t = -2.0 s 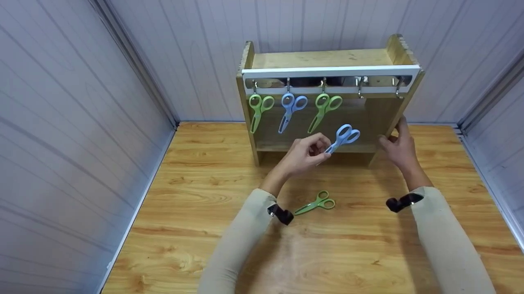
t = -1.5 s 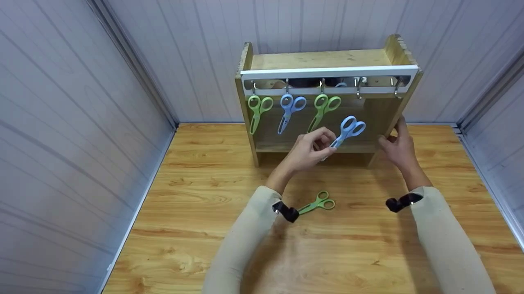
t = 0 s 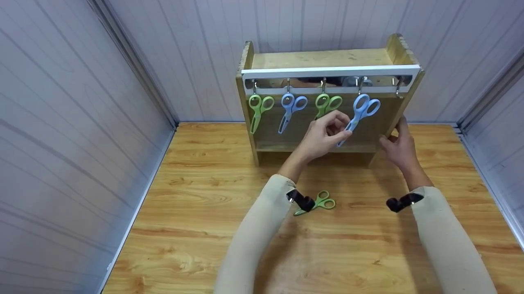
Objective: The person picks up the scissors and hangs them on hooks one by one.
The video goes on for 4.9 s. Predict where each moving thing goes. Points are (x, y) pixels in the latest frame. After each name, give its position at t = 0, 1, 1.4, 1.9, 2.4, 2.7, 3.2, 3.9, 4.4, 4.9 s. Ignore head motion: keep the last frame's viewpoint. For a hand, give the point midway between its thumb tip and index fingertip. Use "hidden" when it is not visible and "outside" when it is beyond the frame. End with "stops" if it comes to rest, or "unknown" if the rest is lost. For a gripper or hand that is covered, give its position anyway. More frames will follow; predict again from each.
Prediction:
left hand: (347, 127) (345, 129) (342, 135) (342, 135) (342, 134) (339, 135) (334, 141) (317, 154) (306, 165) (305, 180)

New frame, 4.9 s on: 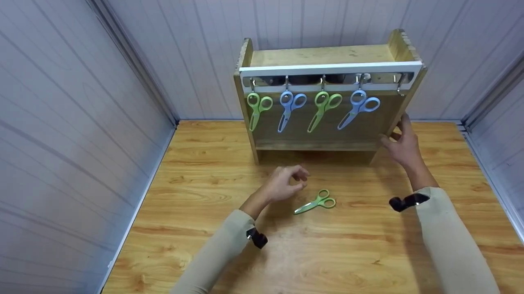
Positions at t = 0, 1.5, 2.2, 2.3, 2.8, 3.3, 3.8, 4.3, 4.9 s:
green scissors: (317, 203) (316, 202) (316, 203) (318, 203) (319, 207) (319, 206) (319, 206) (322, 200) (328, 187)
left hand: (305, 179) (302, 203) (304, 205) (304, 205) (305, 207) (307, 207) (308, 207) (309, 204) (315, 193)

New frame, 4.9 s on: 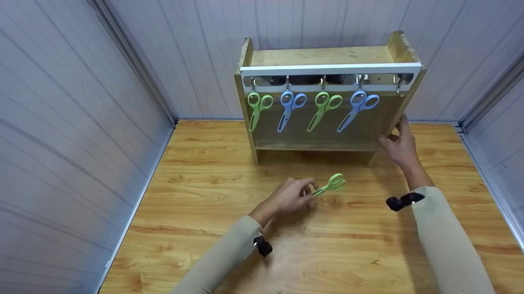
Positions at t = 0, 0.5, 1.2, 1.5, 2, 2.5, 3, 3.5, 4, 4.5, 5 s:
green scissors: (327, 187) (338, 178) (351, 161) (355, 153) (362, 140) (371, 130) (380, 122) (388, 117) stops
left hand: (314, 193) (324, 184) (336, 168) (340, 161) (346, 149) (354, 139) (362, 133) (369, 128) (372, 123) (370, 124) (365, 129)

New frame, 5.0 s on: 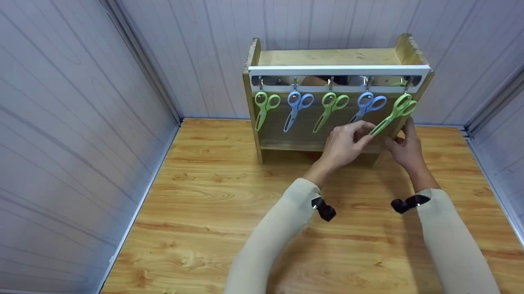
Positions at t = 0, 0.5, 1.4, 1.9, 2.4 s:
left hand: (371, 131) (370, 132) (372, 133) (370, 133) (365, 141)
right hand: (392, 122) (391, 120) (392, 121) (392, 123) (397, 132)

